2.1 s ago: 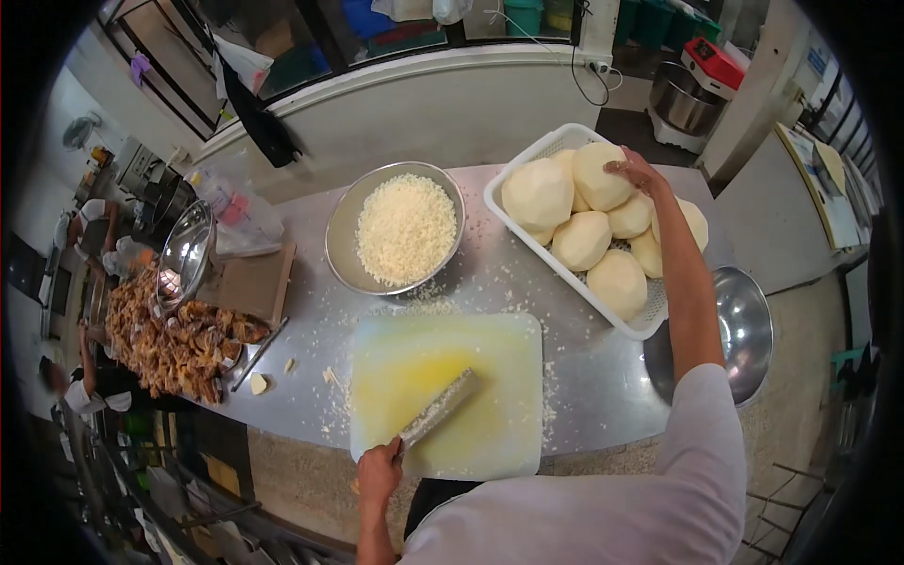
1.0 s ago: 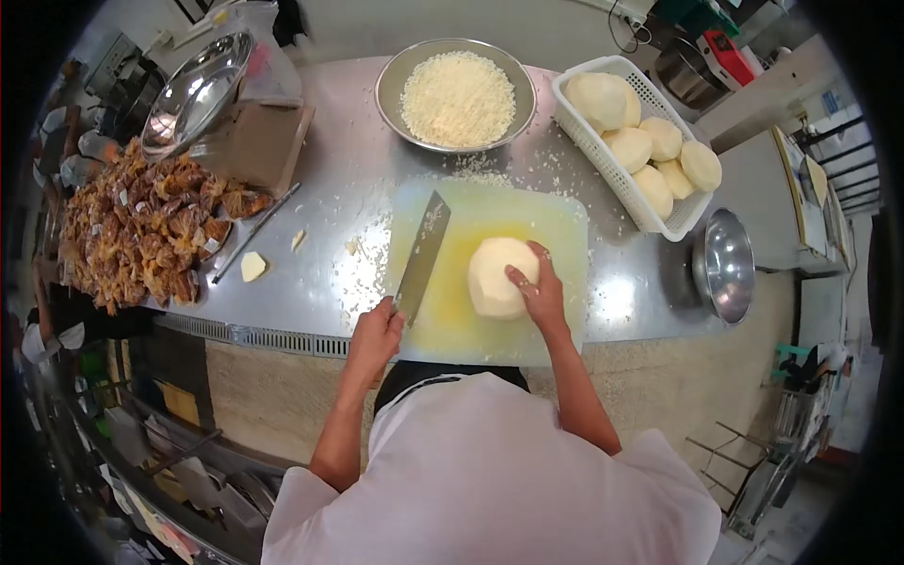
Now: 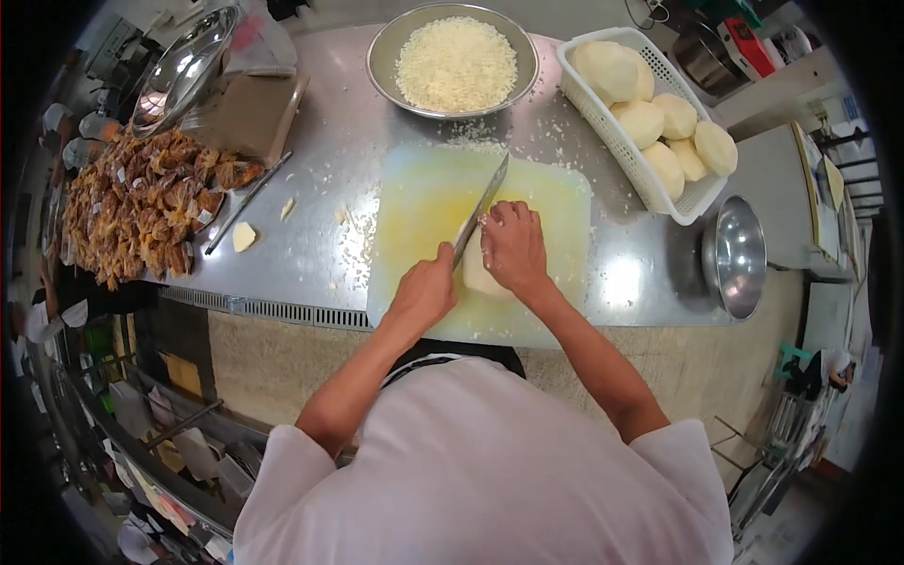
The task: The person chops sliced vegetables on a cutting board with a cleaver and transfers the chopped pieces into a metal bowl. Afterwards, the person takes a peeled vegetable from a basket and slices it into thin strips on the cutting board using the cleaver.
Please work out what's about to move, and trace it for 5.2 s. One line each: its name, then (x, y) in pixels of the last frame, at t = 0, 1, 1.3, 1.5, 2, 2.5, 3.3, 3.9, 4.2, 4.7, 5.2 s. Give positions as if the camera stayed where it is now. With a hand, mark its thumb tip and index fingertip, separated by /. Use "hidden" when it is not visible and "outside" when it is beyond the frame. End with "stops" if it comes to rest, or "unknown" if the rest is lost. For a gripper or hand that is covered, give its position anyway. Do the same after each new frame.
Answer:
steel cleaver: (479, 212) (464, 247) (470, 227) (481, 225) (486, 212) (481, 232) (478, 243) (483, 242) (487, 232) stops
left hand: (441, 277)/(438, 264) (433, 316)/(427, 300) (432, 305)/(429, 278) (448, 299)/(446, 278) (455, 277)/(450, 258) (444, 311)/(440, 291) (439, 319)/(436, 300) (445, 321)/(438, 299) (446, 307)/(442, 286) (449, 302)/(444, 285) (459, 291)/(456, 274)
right hand: (489, 231)/(487, 217) (492, 235)/(487, 218) (493, 235)/(489, 216) (494, 235)/(490, 216) (498, 234)/(495, 217) (499, 240)/(495, 220) (501, 245)/(499, 223) (505, 247)/(503, 225) (505, 247)/(502, 228) (508, 246)/(504, 227) (512, 249)/(508, 227)

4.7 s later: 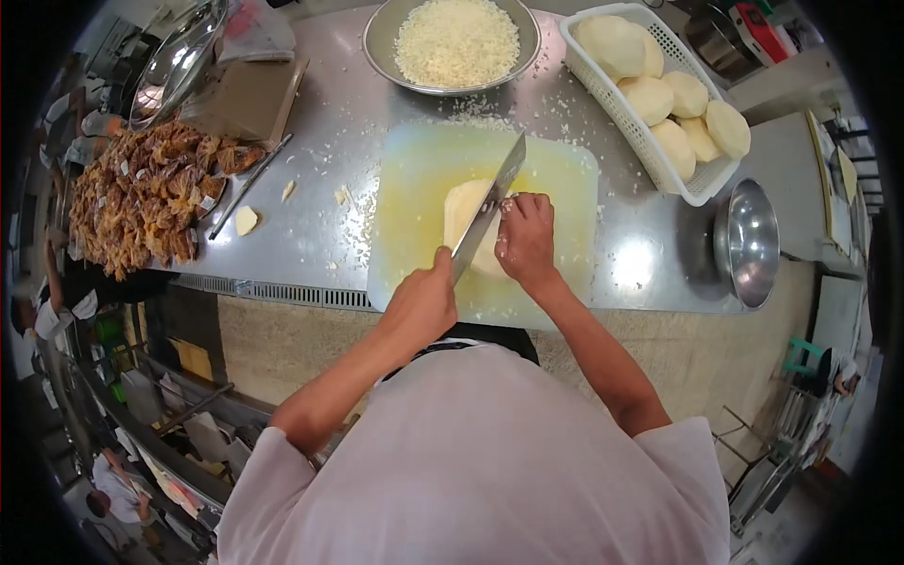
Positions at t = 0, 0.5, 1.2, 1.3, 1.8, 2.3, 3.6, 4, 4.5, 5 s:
steel cleaver: (489, 208) (494, 207) (489, 216) (485, 228) (502, 210) (500, 212) (497, 232) (531, 196) stops
left hand: (447, 281)/(442, 263) (458, 270)/(456, 252) (443, 290)/(441, 266) (442, 303)/(437, 276) (461, 274)/(460, 250) (462, 267)/(457, 253) (444, 294)/(444, 271) (478, 257)/(482, 234) (477, 265)/(481, 240) (481, 265)/(482, 242)
right hand: (509, 223)/(505, 204) (514, 227)/(509, 204) (512, 226)/(509, 206) (512, 226)/(510, 207) (520, 214)/(542, 192) (508, 271)/(534, 225) (530, 232)/(526, 220) stops

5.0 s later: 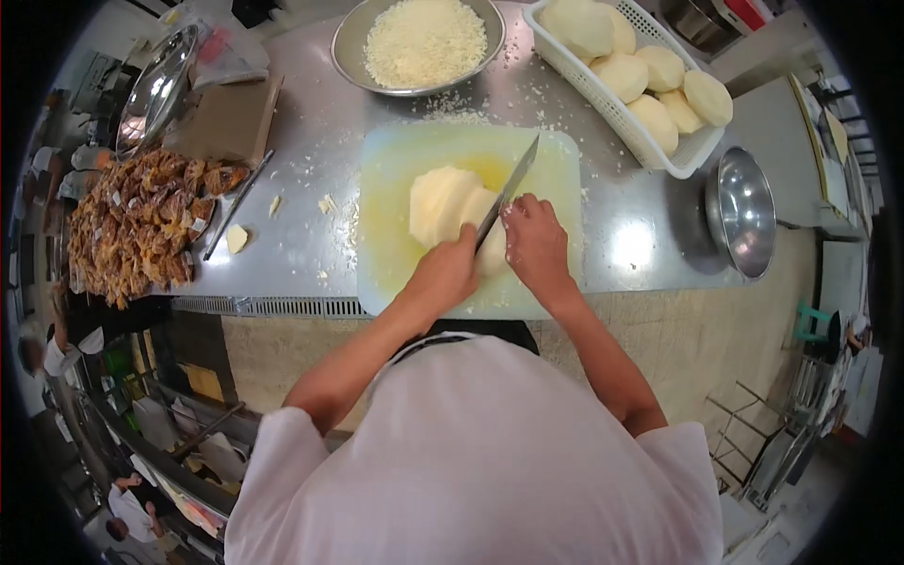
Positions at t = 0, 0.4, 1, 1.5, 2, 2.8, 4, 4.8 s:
steel cleaver: (507, 192) (508, 199) (510, 197) (511, 199) (512, 204) (496, 234) (512, 226) (530, 209)
left hand: (465, 258)/(464, 236) (462, 271)/(461, 246) (468, 261)/(468, 236) (465, 266)/(466, 245) (470, 273)/(470, 248) (447, 313)/(444, 289) (465, 308)/(465, 282) (483, 276)/(482, 254)
right hand: (514, 225)/(509, 211) (515, 220)/(512, 213) (518, 226)/(511, 213) (521, 229)/(513, 216) (521, 226)/(516, 219) (525, 232)/(518, 221) (531, 238)/(526, 232) (536, 242)/(528, 233)

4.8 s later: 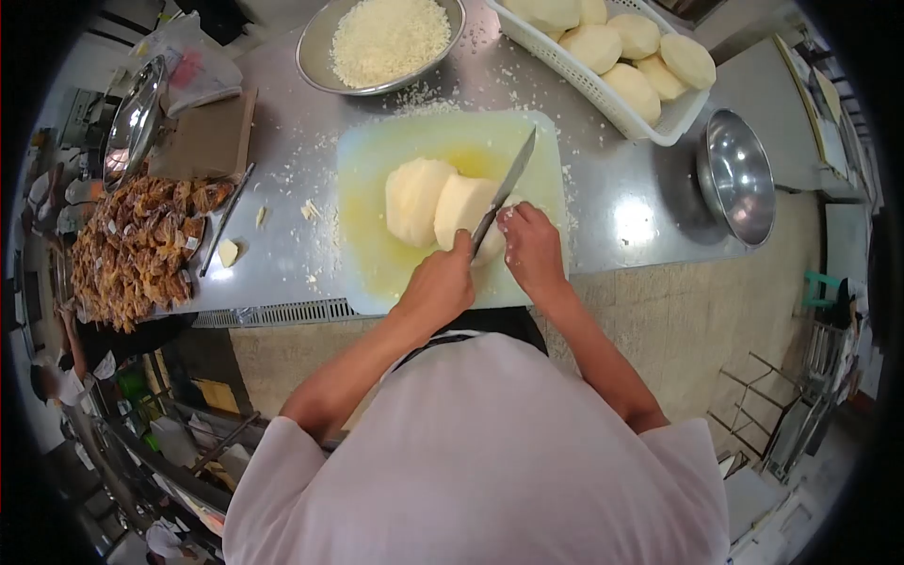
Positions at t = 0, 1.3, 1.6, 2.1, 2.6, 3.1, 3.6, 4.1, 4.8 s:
steel cleaver: (503, 192) (497, 218) (520, 190) (518, 207) (510, 216) (513, 213) (511, 222) (516, 216) (527, 213)
left hand: (461, 265)/(458, 243) (452, 303)/(449, 278) (476, 264)/(477, 239) (473, 275)/(472, 256) (461, 297)/(458, 276) (460, 298)/(460, 276) (459, 303)/(456, 281) (465, 289)/(463, 269) (481, 276)/(482, 254)
right hand: (513, 226)/(504, 217) (518, 228)/(512, 223) (519, 233)/(514, 224) (521, 228)/(518, 224) (524, 227)/(520, 223) (529, 235)/(524, 227) stops

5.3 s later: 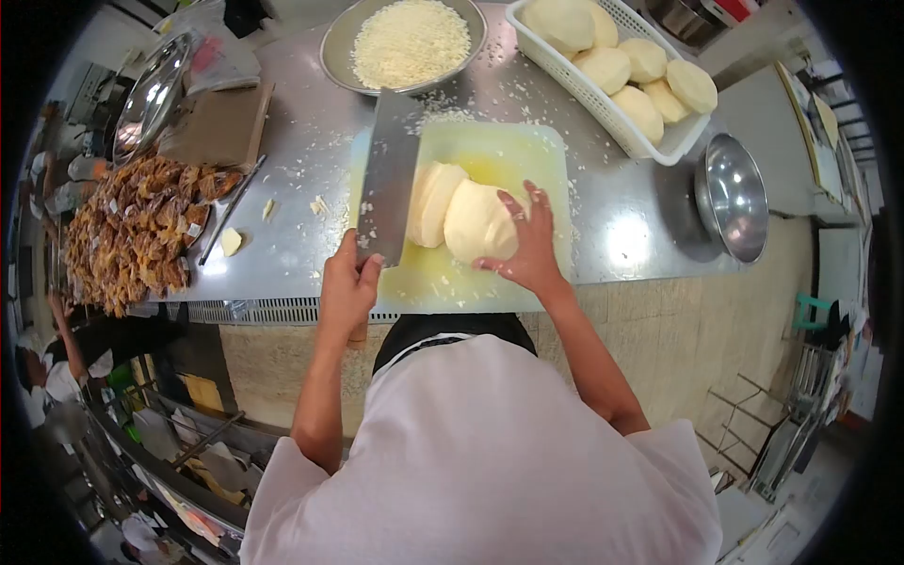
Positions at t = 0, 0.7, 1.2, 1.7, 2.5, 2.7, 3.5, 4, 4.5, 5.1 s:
steel cleaver: (388, 184) (350, 210) (350, 213) (357, 210) (397, 189) (405, 180) (404, 191) (401, 191) (411, 177) (414, 180)
left hand: (379, 252)/(372, 238) (348, 260)/(341, 249) (351, 263)/(340, 249) (368, 269)/(360, 242) (380, 245)/(381, 250) (388, 235)/(386, 246) (388, 246)/(384, 264) (386, 248)/(382, 273) (398, 231)/(397, 253) (402, 234)/(399, 249)
right hand: (484, 251)/(502, 193) (378, 203)/(393, 152) (404, 213)/(417, 160) (402, 221)/(410, 162) (420, 191)/(417, 182) (420, 192)/(416, 180) (423, 194)/(420, 182) (425, 194)/(422, 181) (425, 191)/(420, 179) (430, 197)/(424, 181)

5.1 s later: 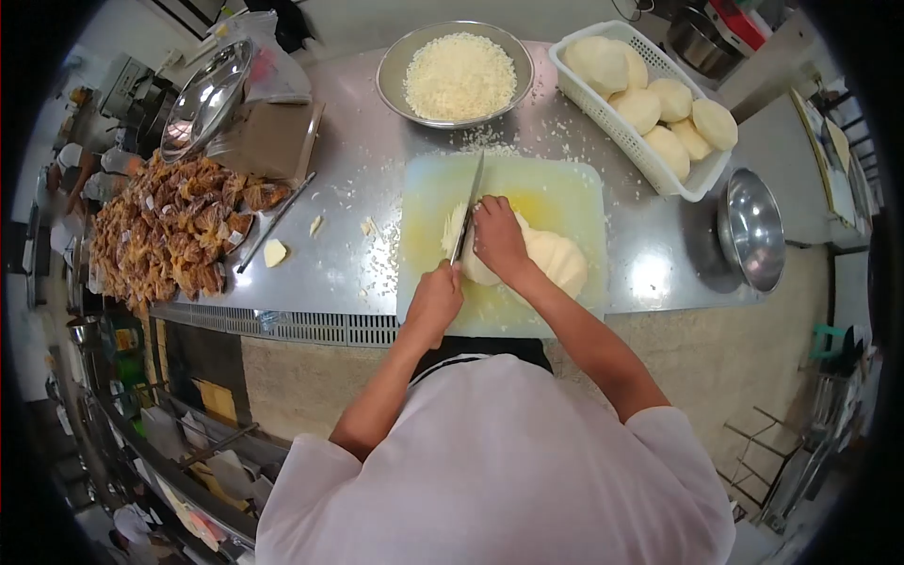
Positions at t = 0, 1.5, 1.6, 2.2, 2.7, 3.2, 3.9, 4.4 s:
steel cleaver: (468, 209) (479, 207) (474, 216) (478, 206) (482, 213) (487, 218) (491, 214) (495, 215)
left hand: (454, 259)/(449, 274) (461, 262)/(450, 280) (454, 273)/(443, 292) (462, 253)/(453, 270) (460, 264)/(451, 282) (466, 269)/(456, 282) (471, 262)/(460, 278) (473, 267)/(463, 278)
right hand: (481, 226)/(476, 210) (487, 226)/(484, 216) (488, 227)/(484, 216) (494, 224)/(490, 214) (495, 232)/(490, 217) (494, 232)/(493, 221) (500, 240)/(496, 224) (504, 244)/(500, 225)

